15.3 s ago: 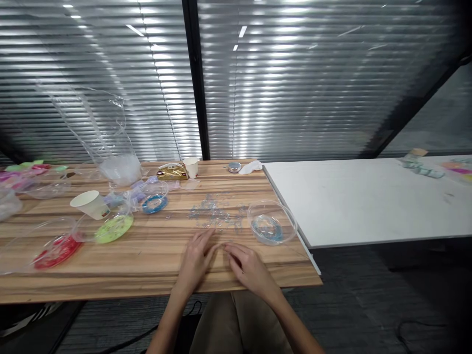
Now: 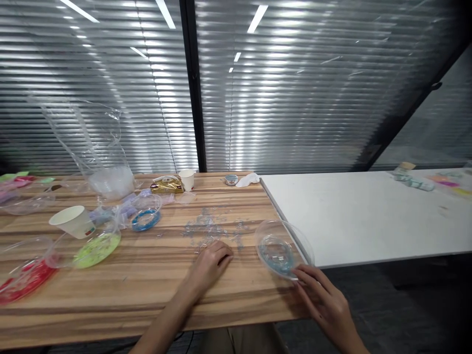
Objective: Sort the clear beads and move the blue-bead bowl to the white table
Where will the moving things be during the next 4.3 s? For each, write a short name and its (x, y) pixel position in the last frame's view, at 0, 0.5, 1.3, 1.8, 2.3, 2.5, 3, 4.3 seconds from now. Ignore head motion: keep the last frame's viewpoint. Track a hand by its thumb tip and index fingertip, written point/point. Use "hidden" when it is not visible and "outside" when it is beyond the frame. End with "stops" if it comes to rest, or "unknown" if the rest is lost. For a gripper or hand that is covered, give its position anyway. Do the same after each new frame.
clear plastic bowl of light blue beads: (283, 250) (280, 239) (280, 237) (279, 236) (278, 236) (278, 239) (280, 237) (279, 243)
left hand: (232, 255)/(234, 258) (232, 256)/(235, 261) (235, 256)/(234, 261) (238, 259)/(237, 259) (235, 254)/(236, 258) (235, 255)/(236, 258) (234, 252)/(235, 257) (222, 288)/(223, 262)
right hand: (302, 284)/(292, 272) (298, 269)/(290, 257) (301, 265)/(291, 255) (302, 262)/(293, 253) (298, 262)/(290, 252) (300, 264)/(291, 254) (302, 258)/(294, 247) (308, 264)/(298, 260)

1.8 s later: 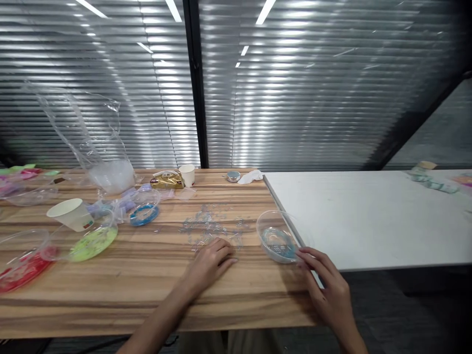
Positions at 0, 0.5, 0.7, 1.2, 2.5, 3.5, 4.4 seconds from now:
clear plastic bowl of light blue beads: (281, 238) (280, 237) (280, 241) (283, 239) (281, 245) (286, 241) (291, 255)
left hand: (236, 259)/(235, 259) (234, 255)/(234, 258) (234, 255)/(235, 259) (233, 253)/(234, 258) (218, 290)/(221, 262) (213, 283)/(219, 261) (214, 281)/(220, 260)
right hand: (306, 266)/(296, 256) (301, 267)/(292, 256) (304, 268)/(293, 257) (306, 262)/(298, 250) (312, 269)/(301, 264) (315, 265)/(306, 263) (328, 275)/(316, 276)

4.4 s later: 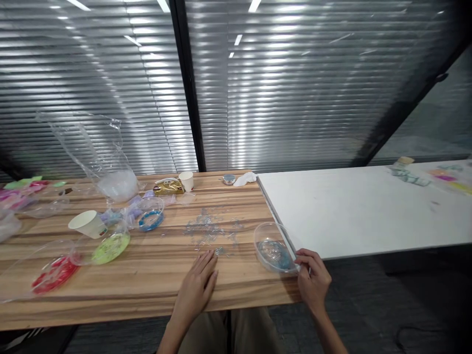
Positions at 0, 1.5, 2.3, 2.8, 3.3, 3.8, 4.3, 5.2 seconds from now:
clear plastic bowl of light blue beads: (277, 249) (261, 247) (261, 247) (261, 247) (262, 247) (263, 248) (264, 250) outside
left hand: (215, 272)/(219, 256) (222, 249)/(226, 250) (220, 248)/(224, 250) (225, 254)/(231, 249) (224, 253)/(229, 250) (224, 256)/(227, 255) (231, 263)/(233, 253) (234, 268)/(241, 256)
right hand: (304, 263)/(294, 264) (290, 261)/(277, 259) (289, 261)/(276, 258) (290, 262)/(276, 259) (289, 260)/(277, 258) (289, 259)/(278, 259) (289, 260)/(278, 260) outside

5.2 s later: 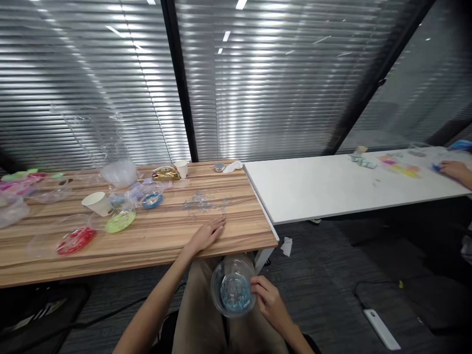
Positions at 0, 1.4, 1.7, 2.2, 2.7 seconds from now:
clear plastic bowl of light blue beads: (235, 287) (225, 293) (251, 241) (250, 212) (253, 184)
left hand: (223, 228)/(228, 221) (214, 262)/(220, 265) (194, 225)/(190, 217) (202, 214)/(188, 204) (215, 209)/(209, 197)
right hand: (261, 290)/(250, 296) (255, 298)/(242, 299) (272, 257)/(264, 249) (260, 230)/(258, 221) (260, 196)/(259, 194)

